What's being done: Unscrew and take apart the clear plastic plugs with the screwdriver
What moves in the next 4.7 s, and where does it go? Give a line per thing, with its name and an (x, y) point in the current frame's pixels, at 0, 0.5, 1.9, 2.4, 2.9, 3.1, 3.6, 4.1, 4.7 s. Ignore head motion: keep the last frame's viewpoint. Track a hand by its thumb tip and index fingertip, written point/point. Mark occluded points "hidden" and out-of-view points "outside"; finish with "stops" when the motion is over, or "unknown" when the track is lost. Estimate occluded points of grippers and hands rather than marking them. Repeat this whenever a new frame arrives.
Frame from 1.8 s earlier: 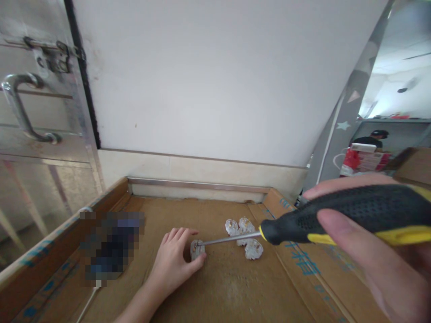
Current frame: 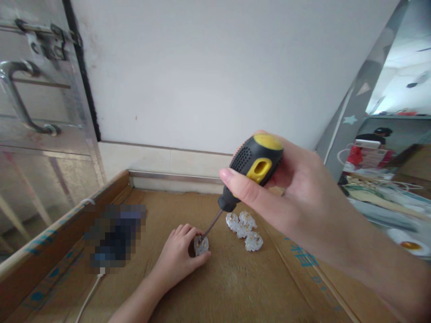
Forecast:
black and yellow screwdriver: (244, 172) (242, 173) (238, 174) (234, 169) (239, 171) (242, 172) (245, 175) (247, 181) (249, 183)
right hand: (222, 173)/(245, 182) (218, 179)/(243, 186) (215, 181)/(245, 186) (211, 170)/(233, 175) (214, 174)/(241, 179) (218, 176)/(246, 184) (219, 180)/(250, 188) (220, 191)/(255, 196) (223, 194)/(256, 199)

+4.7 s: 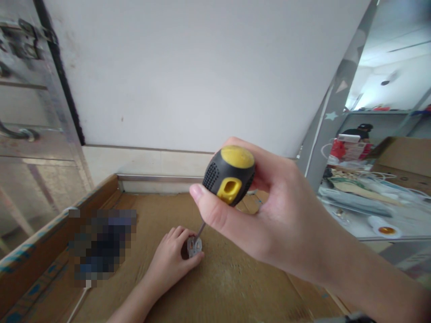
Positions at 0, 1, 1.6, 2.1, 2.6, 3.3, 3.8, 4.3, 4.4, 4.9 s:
black and yellow screwdriver: (221, 184) (222, 178) (221, 180) (221, 179) (218, 180) (224, 178) (226, 172) (232, 168) (234, 164) (241, 156)
left hand: (200, 251)/(198, 239) (200, 252)/(199, 236) (201, 252)/(200, 233) (200, 253)/(200, 235) (200, 252)/(198, 240) (198, 246)/(197, 230) (193, 240)/(193, 236) (193, 240)/(194, 240) stops
right hand: (195, 196)/(227, 199) (195, 187)/(225, 191) (196, 185)/(226, 191) (198, 190)/(225, 192) (194, 190)/(222, 195) (199, 186)/(229, 192) (202, 177)/(231, 185) (204, 173)/(235, 183) (208, 165)/(238, 176) (217, 155)/(237, 168)

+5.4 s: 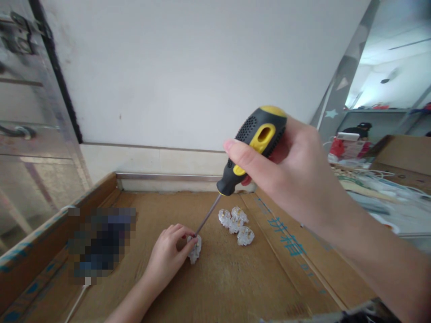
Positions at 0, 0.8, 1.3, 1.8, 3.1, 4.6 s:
black and yellow screwdriver: (246, 149) (231, 155) (227, 157) (235, 158) (247, 145) (250, 145)
left hand: (196, 238)/(194, 240) (199, 252)/(194, 234) (195, 239)/(197, 235) (196, 242)/(196, 234) (188, 233)/(190, 230) (187, 236)/(189, 226)
right hand: (222, 143)/(246, 157) (206, 151)/(238, 163) (202, 159)/(238, 169) (208, 155)/(241, 167) (218, 141)/(244, 159) (221, 139)/(243, 155)

